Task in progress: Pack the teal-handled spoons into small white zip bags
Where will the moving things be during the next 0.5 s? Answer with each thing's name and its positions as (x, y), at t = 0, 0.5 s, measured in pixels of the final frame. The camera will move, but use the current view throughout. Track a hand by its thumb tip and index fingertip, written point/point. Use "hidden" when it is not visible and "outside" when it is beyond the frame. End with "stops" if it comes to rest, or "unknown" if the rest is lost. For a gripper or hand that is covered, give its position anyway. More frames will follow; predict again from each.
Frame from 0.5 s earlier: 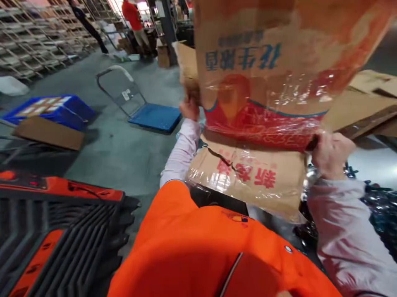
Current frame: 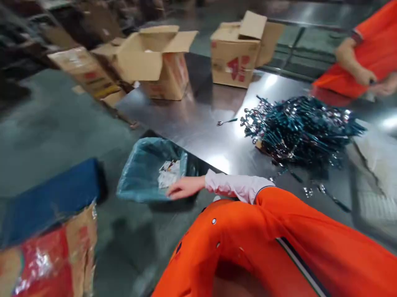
right hand: (171, 198)/(165, 196) (256, 204)/(252, 201)

